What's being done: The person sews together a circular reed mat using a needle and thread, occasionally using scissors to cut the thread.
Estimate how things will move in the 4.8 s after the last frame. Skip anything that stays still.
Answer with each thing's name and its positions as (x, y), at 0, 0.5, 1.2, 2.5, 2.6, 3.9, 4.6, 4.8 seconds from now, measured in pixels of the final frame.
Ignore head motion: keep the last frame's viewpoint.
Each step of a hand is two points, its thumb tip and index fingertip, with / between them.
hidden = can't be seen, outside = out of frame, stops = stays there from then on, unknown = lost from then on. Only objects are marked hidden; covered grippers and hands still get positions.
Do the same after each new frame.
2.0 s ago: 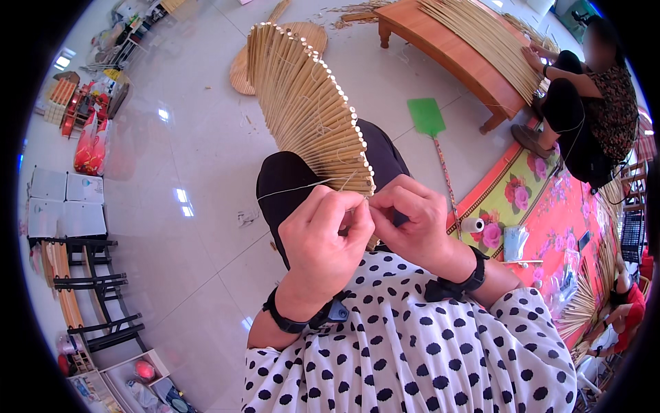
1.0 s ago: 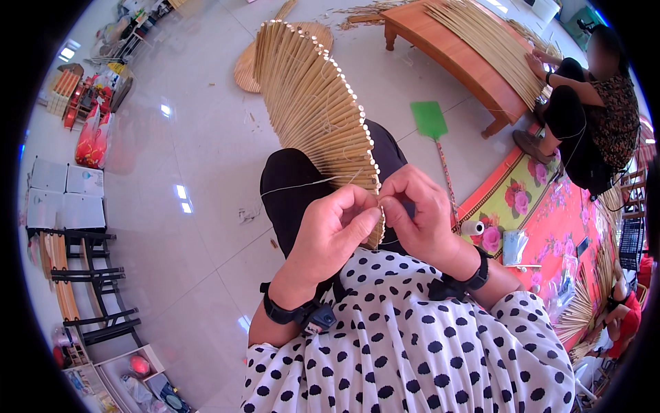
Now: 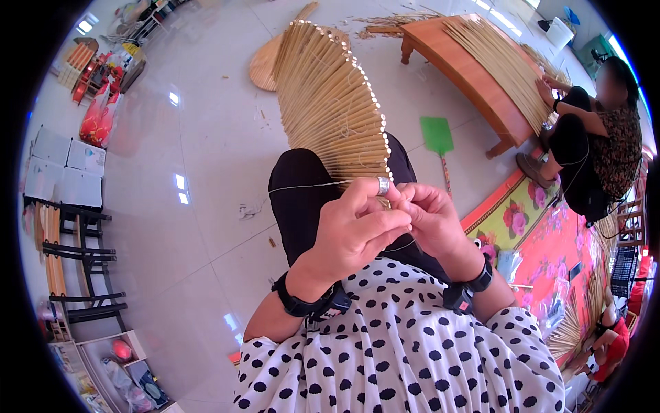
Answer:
white thread: (315, 186) (364, 227) (447, 193) (347, 253) (363, 252) (334, 271) (326, 260) (303, 263)
sewing needle: (387, 203) (286, 187) (330, 166) (288, 210) (278, 210) (287, 198) (300, 172) (305, 177)
left hand: (405, 225)/(407, 214) (323, 202)/(319, 192) (302, 166)/(306, 160) (283, 221)/(281, 225) (273, 221)/(272, 224) (283, 213)/(281, 212) (289, 181)/(284, 179) (250, 191)/(245, 190)
right hand: (399, 202)/(395, 204) (409, 253)/(404, 260) (538, 211)/(537, 208) (536, 198)/(535, 187) (550, 185)/(552, 180) (636, 217)/(620, 222) (440, 260)/(436, 252) (437, 248)/(438, 241)

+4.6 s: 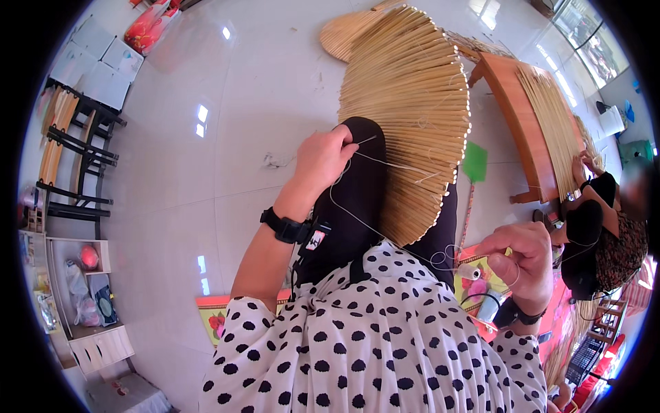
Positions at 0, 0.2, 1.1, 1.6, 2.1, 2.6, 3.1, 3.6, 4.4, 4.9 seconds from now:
green-handled scissors: hidden hidden (279, 260) (260, 238) (392, 220) (450, 240) (449, 229) (459, 231) (251, 149) (261, 271)
white thread: (371, 228) (356, 223) (355, 221) (408, 222) (441, 246) (490, 251) (456, 258) (453, 255) (373, 231) (378, 237)
left hand: (350, 144)/(344, 141) (304, 139)/(298, 136) (289, 272)/(285, 272) (266, 240)/(265, 236) (354, 276)/(381, 260) (419, 267)/(430, 273) (425, 264)/(432, 254) (434, 269)/(439, 260) (265, 164)/(262, 151) (269, 286)/(264, 280)
right hand: (489, 256)/(485, 250) (491, 245)/(487, 242) (505, 213)/(502, 211) (505, 214)/(500, 209) (528, 229)/(521, 226) (523, 265)/(518, 255) (513, 254)/(524, 230) (490, 221)/(481, 217) (502, 217)/(496, 212) (511, 204)/(505, 201)

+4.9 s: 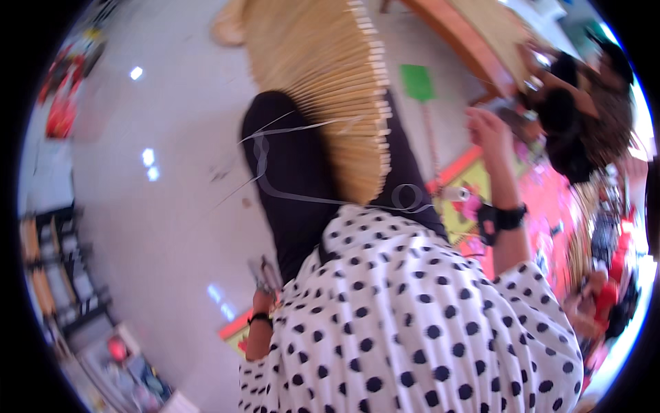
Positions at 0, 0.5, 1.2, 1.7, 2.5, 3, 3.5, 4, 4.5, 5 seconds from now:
white thread: (345, 202) (395, 204) (467, 181) (462, 184) (448, 196) (381, 163) (378, 174) (376, 164) (376, 151) (381, 144)
left hand: (273, 291)/(266, 287) (224, 237)/(226, 239) (456, 172)/(461, 156) (461, 176)/(456, 175) (420, 156)/(412, 158) (342, 175)/(343, 167) (384, 179)/(382, 173) (365, 172)/(364, 173) (372, 163)/(379, 137) (366, 159)/(366, 138)
right hand: (474, 113)/(465, 112) (467, 135)/(459, 133) (497, 147)/(486, 144) (507, 143)/(496, 139) (473, 133)/(454, 79) (418, 155)/(418, 149) (390, 177)/(392, 169) (392, 160)/(394, 154) (384, 151)/(382, 143) (385, 149)/(383, 149)

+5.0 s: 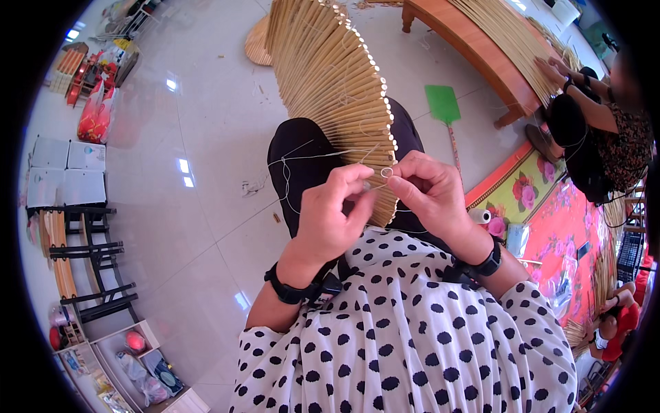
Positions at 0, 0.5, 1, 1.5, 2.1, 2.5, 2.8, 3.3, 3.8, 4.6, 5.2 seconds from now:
white thread: (385, 176) (375, 195) (381, 197) (367, 197) (380, 181) (373, 181) (347, 169) (336, 165) (334, 163) (342, 167) (365, 156)
left hand: (371, 189)/(370, 171) (362, 180)/(365, 171) (368, 200)/(378, 194) (355, 191)/(354, 186) (375, 189)/(382, 181) (367, 188)/(371, 191) (344, 176)/(347, 180) (333, 171)/(336, 177) (332, 171)/(335, 176) (337, 173)/(340, 178) (363, 165)/(365, 171)
right hand: (388, 180)/(388, 179) (379, 201)/(380, 203) (384, 202)/(382, 209) (393, 200)/(392, 185) (383, 187)/(383, 179) (385, 187)/(383, 176) (386, 161)/(373, 148) (381, 156)/(370, 146) (393, 150)/(398, 148) (388, 165)/(375, 151) (385, 157)/(377, 148)

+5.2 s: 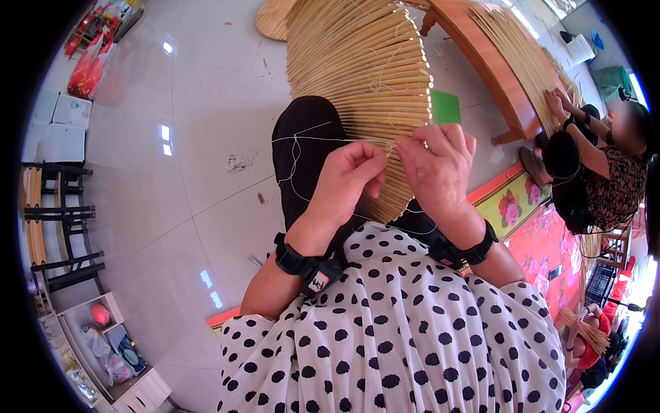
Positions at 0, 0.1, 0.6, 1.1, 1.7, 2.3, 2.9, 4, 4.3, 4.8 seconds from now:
white thread: (389, 149) (392, 147) (397, 145) (402, 152) (403, 147) (404, 142) (393, 147) (386, 142) stops
left hand: (384, 157)/(384, 164) (387, 154)/(387, 161) (393, 150)/(394, 157) (398, 156)/(396, 156) (389, 146)/(384, 143) (386, 143)/(382, 138) (375, 156)/(371, 154) (354, 145)/(350, 146) (359, 152)/(355, 153) (363, 151)/(359, 151)
right hand: (409, 154)/(405, 144) (409, 154)/(405, 144) (416, 158)/(409, 138) (420, 164)/(411, 149) (420, 154)/(422, 150) (425, 148)/(426, 144) (427, 151)/(427, 149) (428, 153)/(427, 152) (430, 156)/(428, 149) (411, 160)/(406, 142)

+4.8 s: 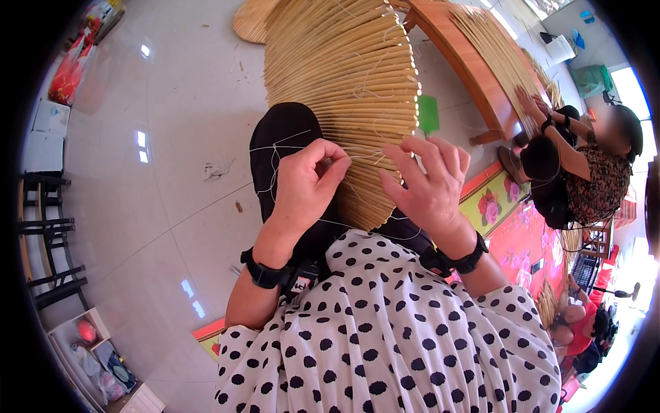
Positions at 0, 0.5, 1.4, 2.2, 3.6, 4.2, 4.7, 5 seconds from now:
white thread: (368, 156) (368, 152) (382, 159) (371, 161) (377, 158) (390, 191) (379, 175) (375, 175)
left hand: (346, 160)/(342, 161) (344, 160)/(344, 158) (356, 177)/(358, 174) (338, 173)/(347, 176) (323, 162)/(335, 143) (376, 205)/(388, 195) (371, 187)/(385, 166) (375, 191)/(376, 176)
right hand: (395, 169)/(392, 151) (404, 161)/(398, 152) (409, 145)/(413, 148) (403, 154)/(399, 145) (397, 190)/(400, 188) (393, 183)/(399, 176) (381, 180)/(379, 175) (380, 183)/(379, 180)

